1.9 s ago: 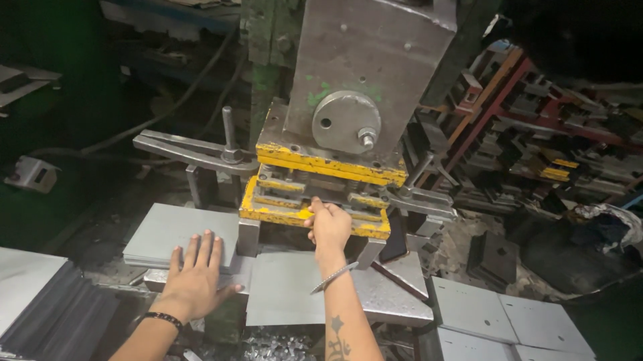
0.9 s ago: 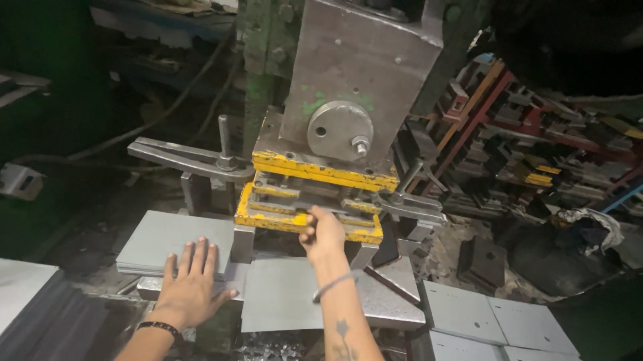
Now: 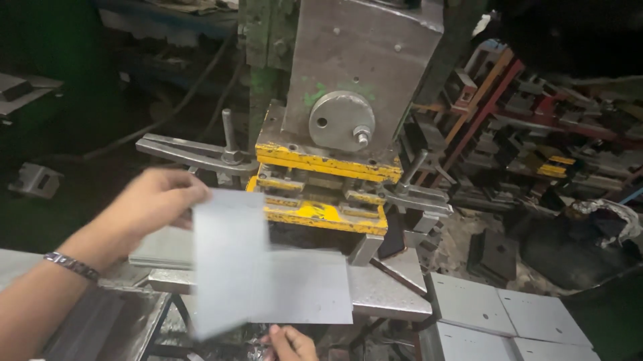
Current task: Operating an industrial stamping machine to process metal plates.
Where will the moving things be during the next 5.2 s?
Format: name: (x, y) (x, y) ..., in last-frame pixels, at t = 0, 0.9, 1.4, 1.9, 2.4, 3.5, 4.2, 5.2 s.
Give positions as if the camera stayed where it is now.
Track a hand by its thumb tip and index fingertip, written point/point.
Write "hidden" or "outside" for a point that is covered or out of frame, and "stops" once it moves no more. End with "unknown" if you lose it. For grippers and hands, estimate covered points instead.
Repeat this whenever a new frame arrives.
grey metal plate: (231, 261) (310, 207) (315, 199) (317, 198) (318, 200) (279, 286) stops
grey metal plate: (166, 247) (166, 247) (166, 247) (166, 247) (177, 247) (195, 226) (310, 228) (315, 202)
left hand: (203, 190)/(202, 195) (244, 225)/(254, 227) (209, 234)/(212, 236) (234, 281)/(223, 242) (206, 291)/(214, 264) (180, 242)/(186, 234) (264, 240)/(271, 239) (206, 229)/(213, 231)
right hand: (275, 328)/(268, 340) (313, 211)/(308, 213) (315, 200)/(311, 204) (319, 199)/(310, 207) (320, 201)/(313, 207) (295, 322)/(286, 328) (307, 261)/(297, 263) (312, 203)/(306, 210)

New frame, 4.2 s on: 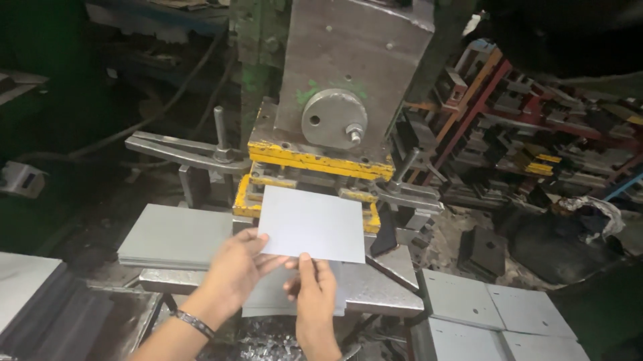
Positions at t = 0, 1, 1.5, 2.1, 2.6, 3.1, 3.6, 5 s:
grey metal plate: (311, 225) (314, 198) (316, 196) (316, 199) (302, 236) (282, 283) stops
grey metal plate: (177, 235) (177, 235) (177, 235) (177, 235) (177, 235) (177, 246) (239, 235) (312, 201)
left hand: (264, 236)/(271, 236) (205, 226)/(212, 227) (230, 270)/(207, 233) (222, 283)/(209, 242) (223, 284)/(206, 244) (144, 262)/(128, 267) (179, 244)/(196, 251) (187, 247)/(168, 225)
right hand: (307, 258)/(297, 260) (311, 200)/(305, 207) (313, 198)/(304, 208) (314, 197)/(308, 201) (312, 268)/(309, 276) (308, 325)/(298, 345) (288, 311)/(274, 323) (316, 200)/(308, 207)

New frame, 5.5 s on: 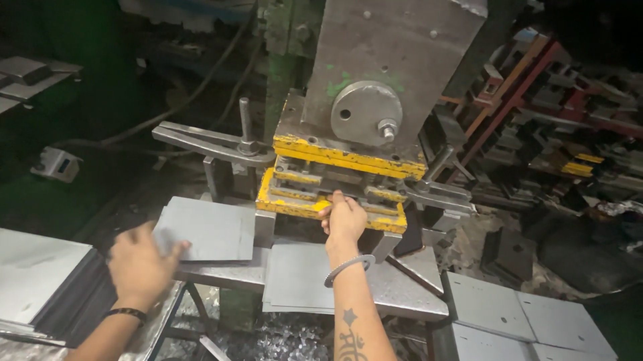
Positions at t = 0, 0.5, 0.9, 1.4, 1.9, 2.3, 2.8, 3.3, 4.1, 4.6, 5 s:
grey metal plate: (337, 193) (338, 194) (337, 190) (326, 267) (320, 282) (320, 282) (320, 282) (320, 282) (320, 282) (320, 282) hidden
grey metal plate: (205, 230) (201, 231) (204, 235) (203, 241) (282, 211) (335, 213) (341, 195) (338, 189) (339, 190) (329, 240) (317, 270)
grey metal plate: hidden hidden hidden (218, 225) (218, 225) (218, 225) (218, 225) (206, 226) (210, 227) (204, 228) (229, 222)
left hand: (186, 244)/(149, 225) (169, 254)/(161, 272) (175, 255)/(165, 271) (148, 261)/(155, 275) (220, 247)/(236, 253) (278, 217)/(286, 225) (205, 222)/(207, 221) (185, 246)/(135, 253) (187, 249)/(139, 254) (158, 245)/(150, 254) (158, 237)/(168, 241)
right hand: (338, 191)/(329, 199) (337, 191)/(328, 198) (337, 189)/(337, 190) (320, 296)/(313, 303) (294, 294)/(291, 279) (326, 234)/(317, 239) (327, 193)/(326, 191) (335, 188)/(326, 195) (337, 190)/(334, 188) (329, 273)/(321, 280) (309, 303)/(299, 314)

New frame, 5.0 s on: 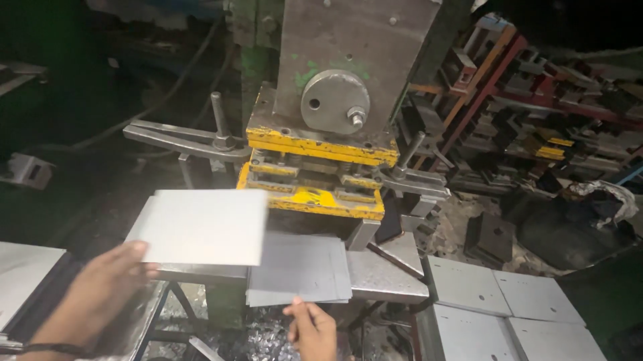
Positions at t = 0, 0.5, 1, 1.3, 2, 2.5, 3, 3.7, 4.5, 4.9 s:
grey metal plate: (299, 269) (288, 277) (288, 277) (288, 277) (288, 277) (288, 277) hidden hidden hidden hidden
grey metal plate: (203, 227) (311, 207) (316, 190) (316, 187) (318, 187) (310, 211) (313, 279) (292, 276) stops
grey metal plate: hidden (188, 229) (188, 229) (188, 229) (186, 235) (178, 247) (253, 233) (322, 188) stops
grey metal plate: hidden hidden hidden hidden hidden (168, 222) (168, 222) (168, 222) (184, 231) (181, 237)
left hand: (137, 246)/(149, 249) (259, 212)/(269, 214) (186, 229)/(194, 229) (164, 222)/(141, 204) (150, 265)/(130, 245) (127, 274)/(137, 281) (187, 246)/(203, 244) (200, 226)/(213, 226) (174, 257)/(136, 240) (153, 263)/(139, 272)
right hand: (296, 302)/(287, 314) (308, 224)/(302, 229) (306, 190)/(305, 195) (312, 189)/(308, 198) (321, 186)/(320, 189) (316, 235)/(315, 239) (302, 300)/(294, 303) (310, 191)/(308, 191) (315, 187)/(312, 197) (314, 187)/(309, 195)

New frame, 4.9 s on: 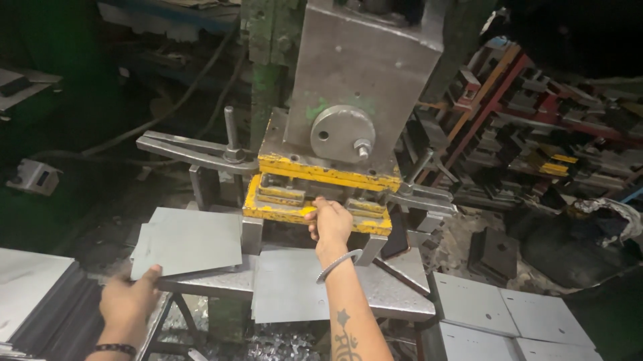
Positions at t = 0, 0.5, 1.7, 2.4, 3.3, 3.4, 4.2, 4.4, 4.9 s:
grey metal plate: (323, 200) (324, 198) (309, 283) (293, 289) (293, 289) (293, 289) (293, 289) (293, 289) hidden
grey metal plate: (189, 246) (192, 245) (192, 242) (320, 226) (321, 198) (321, 198) (324, 200) (321, 195) (308, 278)
grey metal plate: hidden hidden hidden (195, 238) (195, 238) (195, 238) (199, 244) (195, 242) (182, 246)
left hand: (158, 270)/(144, 279) (150, 266)/(148, 275) (130, 272)/(143, 274) (266, 240)/(275, 242) (169, 235)/(159, 223) (182, 251)/(160, 228) (192, 272)/(164, 246) (192, 270)/(163, 246) (133, 264)/(117, 275)
right hand: (319, 197)/(314, 205) (322, 198)/(322, 199) (306, 309)/(297, 322) (316, 269)/(312, 263) (320, 199)/(318, 204) (321, 198)/(319, 201) (323, 199)/(319, 200) (324, 194)/(324, 193) (313, 310)/(305, 329)

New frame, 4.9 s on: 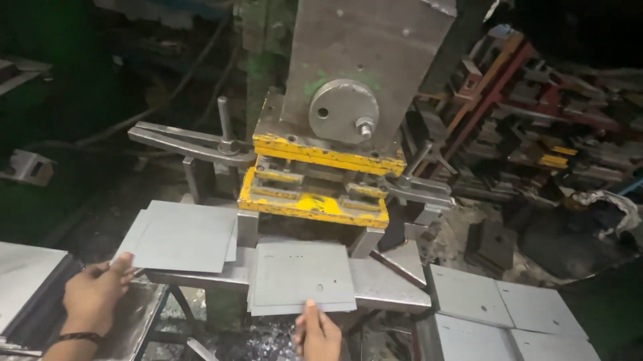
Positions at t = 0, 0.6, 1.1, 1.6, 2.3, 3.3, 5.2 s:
grey metal plate: (303, 274) (294, 286) (294, 286) (294, 286) (294, 286) (294, 286) hidden
grey metal plate: (178, 239) (201, 240) (315, 211) (328, 191) (324, 191) (329, 191) (299, 296)
grey metal plate: hidden hidden (191, 238) (191, 238) (190, 236) (188, 228) (300, 256)
left hand: (128, 257)/(113, 268) (123, 261)/(136, 258) (258, 224)/(266, 223) (188, 233)/(191, 229) (202, 279)/(192, 234) (174, 249)/(178, 239) (248, 231)/(263, 250)
right hand: (310, 304)/(302, 322) (287, 323)/(280, 339) (315, 230)/(306, 235) (315, 196)/(312, 197) (319, 189)/(313, 199) (327, 188)/(328, 192) (268, 315)/(256, 302)

